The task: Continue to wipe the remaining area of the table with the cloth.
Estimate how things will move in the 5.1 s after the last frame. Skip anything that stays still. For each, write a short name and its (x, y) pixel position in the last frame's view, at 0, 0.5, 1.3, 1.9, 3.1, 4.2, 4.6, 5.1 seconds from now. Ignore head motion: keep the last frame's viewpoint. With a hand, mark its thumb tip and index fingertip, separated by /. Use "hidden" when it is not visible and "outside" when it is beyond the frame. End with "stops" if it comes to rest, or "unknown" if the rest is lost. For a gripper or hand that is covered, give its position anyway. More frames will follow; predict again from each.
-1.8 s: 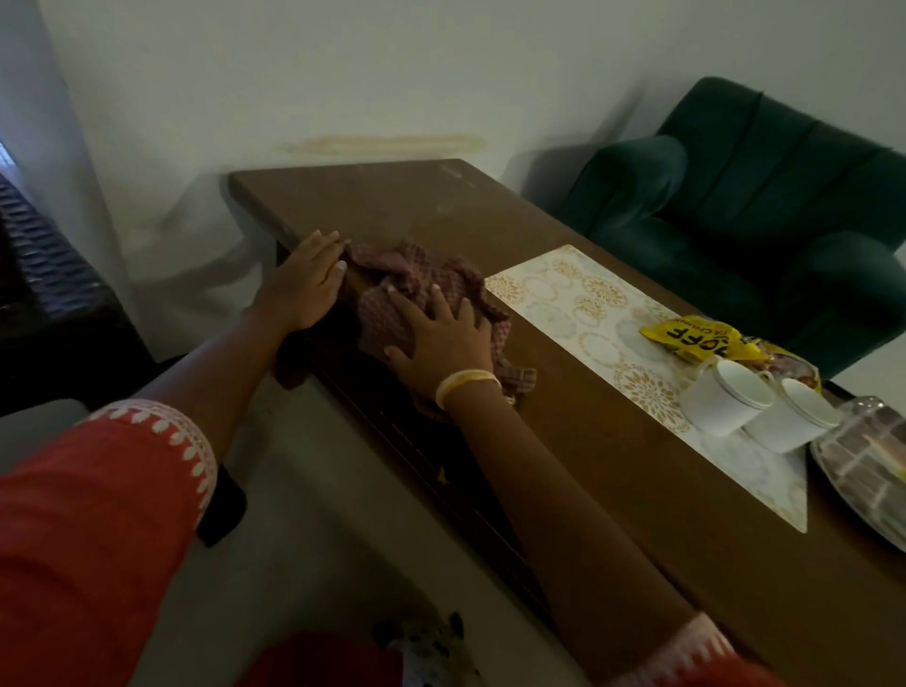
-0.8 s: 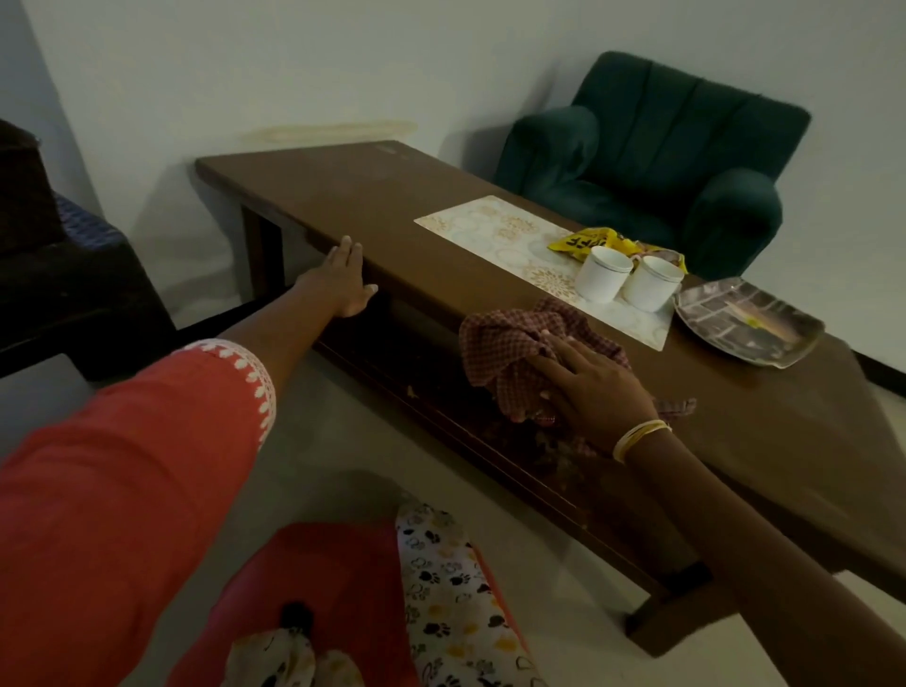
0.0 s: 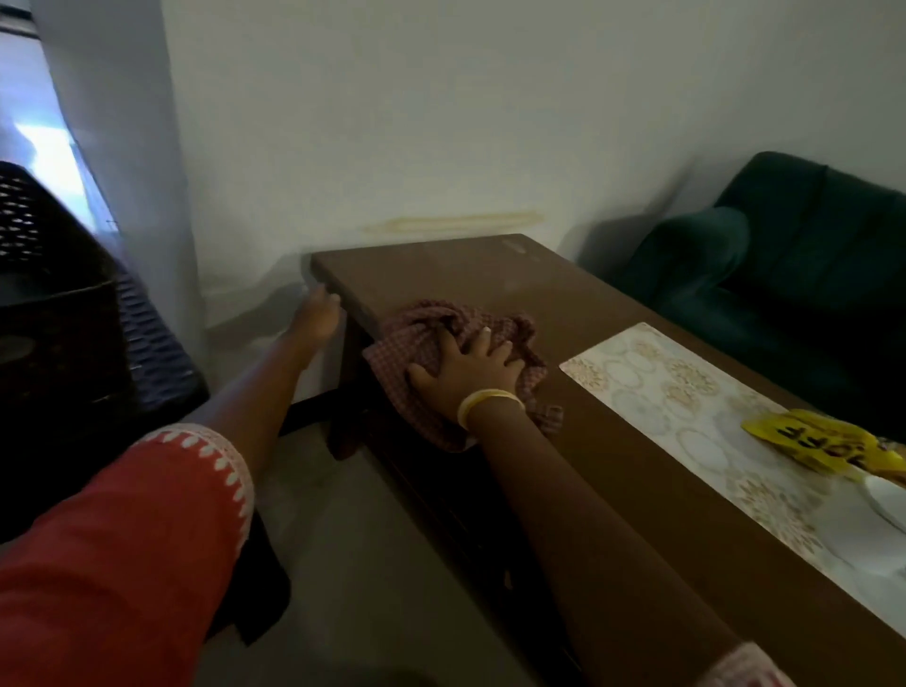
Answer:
maroon checked cloth: (450, 361) (332, 277) (462, 249) (340, 278) (363, 272) (528, 241) (513, 265) (472, 252)
left hand: (329, 292)/(333, 290) (275, 285)/(308, 271) (302, 261)/(330, 269) (293, 317)/(321, 317) (252, 289)/(302, 299) (422, 243)/(402, 249) (434, 235)/(420, 260) (431, 237)/(418, 258)
right hand: (406, 361)/(436, 320) (306, 262)/(317, 248) (436, 251)/(452, 253) (307, 257)/(318, 258) (338, 309)/(326, 263) (500, 267)/(511, 257) (495, 269)/(510, 258) (445, 241)/(444, 250)

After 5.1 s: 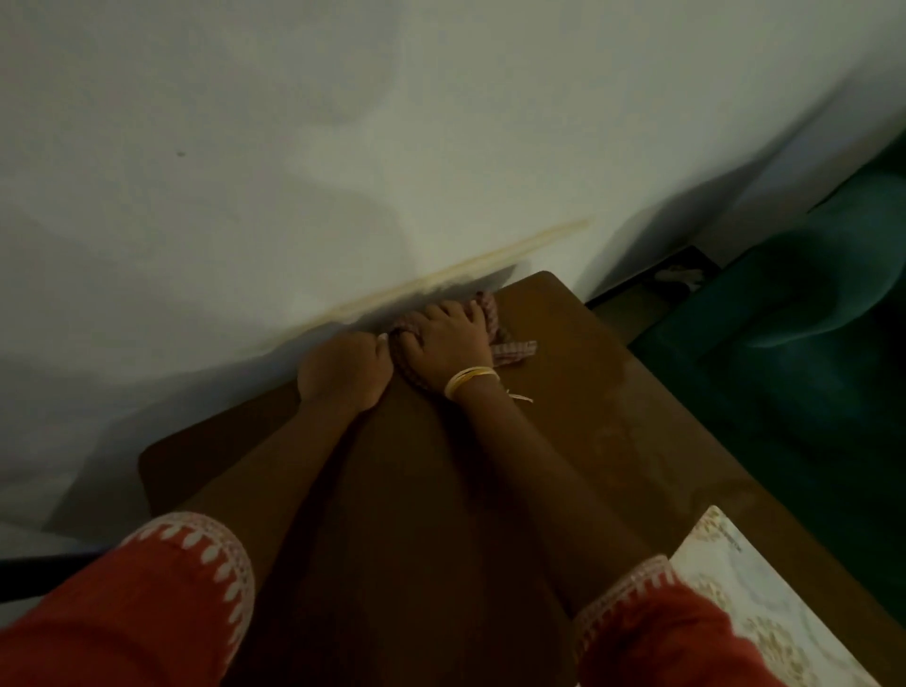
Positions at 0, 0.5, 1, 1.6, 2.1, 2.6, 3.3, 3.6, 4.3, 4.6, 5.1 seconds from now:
maroon checked cloth: (456, 337) (550, 297) (628, 371) (620, 426) (776, 515) (562, 436) (595, 509) (613, 446) (498, 366) (541, 350) (595, 500)
left hand: (384, 330)/(368, 352) (385, 331)/(355, 368) (386, 328)/(358, 344) (550, 413)/(549, 376) (552, 426)/(555, 382) (537, 392)/(540, 347) (531, 433)/(535, 436) (416, 396)/(431, 363) (351, 383)/(372, 334) (358, 378)/(373, 333) (393, 465)/(422, 429)
right hand: (410, 329)/(416, 324) (513, 277)/(526, 278) (616, 356)/(637, 364) (552, 451)/(588, 421) (748, 484)/(769, 491) (508, 489)/(509, 446) (645, 442)/(652, 437) (543, 420)/(581, 393) (453, 362)/(465, 325) (473, 346)/(493, 317) (524, 502)/(541, 447)

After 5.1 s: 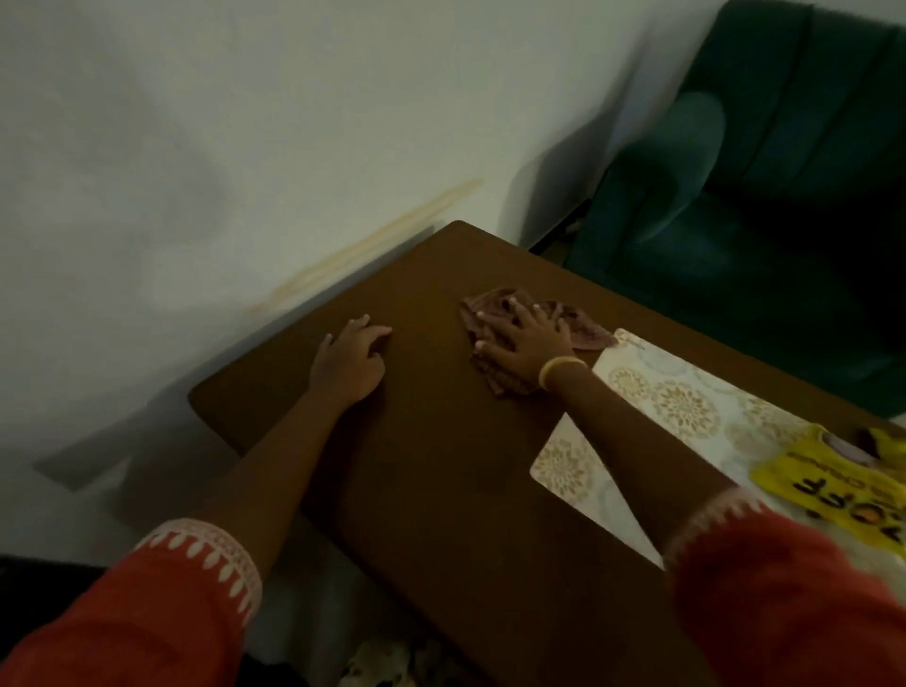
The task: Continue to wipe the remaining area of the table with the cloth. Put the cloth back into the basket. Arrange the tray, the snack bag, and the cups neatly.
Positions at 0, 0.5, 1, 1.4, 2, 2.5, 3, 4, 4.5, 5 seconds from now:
maroon checked cloth: (524, 333) (489, 631) (480, 485) (479, 473) hidden hidden hidden hidden hidden hidden
left hand: (377, 354)/(391, 330) (392, 538)/(390, 484) (380, 554)/(385, 501) (381, 557)/(382, 503) unknown
right hand: (475, 348)/(480, 317) (418, 581)/(426, 512) (429, 453)/(443, 405) (432, 447)/(437, 411) unknown

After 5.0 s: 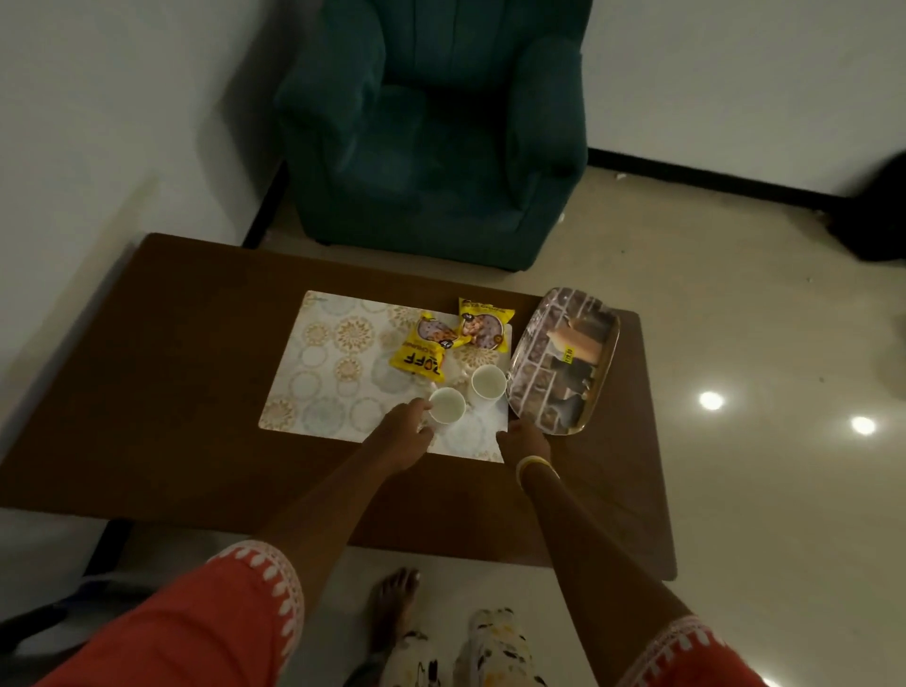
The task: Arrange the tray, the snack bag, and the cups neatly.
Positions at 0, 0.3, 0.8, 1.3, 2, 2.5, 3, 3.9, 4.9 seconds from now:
brick-patterned serving tray: (565, 360) (564, 361) (567, 356) (489, 303) (302, 341) (306, 351) (302, 350) (352, 352) (354, 350)
yellow snack bag: (426, 348) (426, 348) (426, 348) (426, 348) (426, 348) (426, 348) (416, 331) (391, 311) (391, 311)
yellow snack bag: (484, 327) (484, 327) (484, 327) (484, 327) (484, 327) (484, 327) (484, 327) (482, 315) (369, 341)
left hand: (430, 424)/(428, 400) (439, 400)/(436, 377) (449, 381)/(447, 365) (430, 331)/(409, 323) (305, 378)/(292, 367) (313, 389)/(303, 377) (309, 392)/(304, 385) (363, 406)/(363, 398) (323, 394)/(326, 396)
right hand: (501, 433)/(504, 434) (527, 418)/(522, 420) (552, 408)/(548, 402) (531, 357)/(530, 349) (387, 332)/(390, 322) (389, 342)/(399, 330) (430, 342)/(449, 333) (466, 320)/(494, 320) (368, 337)/(385, 325)

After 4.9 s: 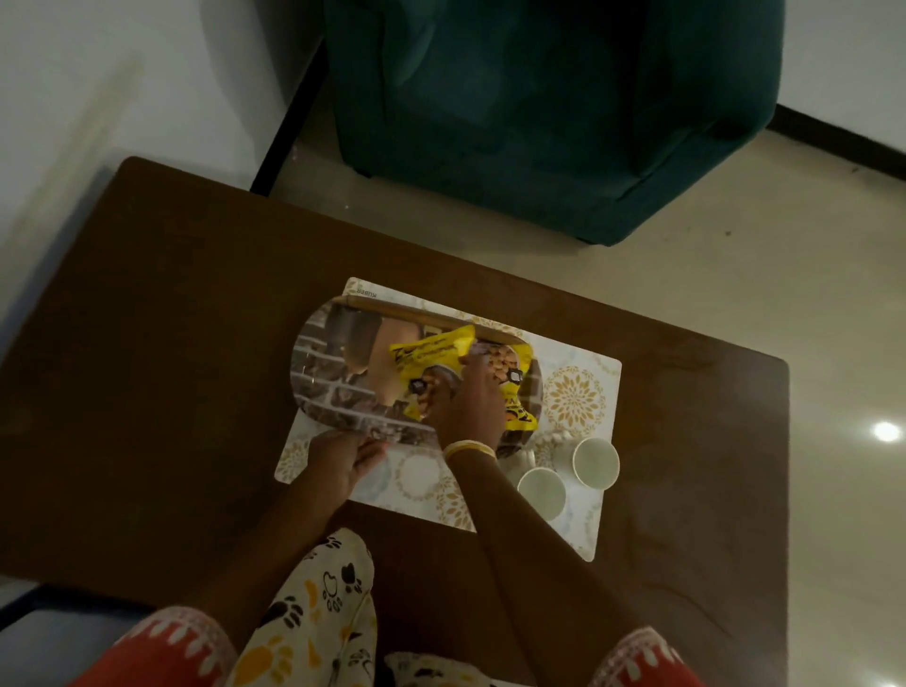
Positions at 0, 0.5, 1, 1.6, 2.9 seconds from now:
yellow snack bag: (510, 380) (528, 378) (522, 412) stops
yellow snack bag: (435, 371) (460, 382) stops
white cup: (539, 493) (539, 493) (541, 493) (460, 462) (349, 383)
white cup: (593, 462) (593, 462) (585, 452) (549, 454) (398, 344)
left hand: (366, 437)/(368, 433) (391, 456)/(395, 459) (538, 496)/(525, 458) (440, 466)/(433, 438) (333, 375)/(305, 364)
right hand: (440, 378)/(464, 359) (495, 400)/(524, 388) (560, 464)/(595, 430) (517, 461)/(561, 433) (505, 345)/(544, 353)

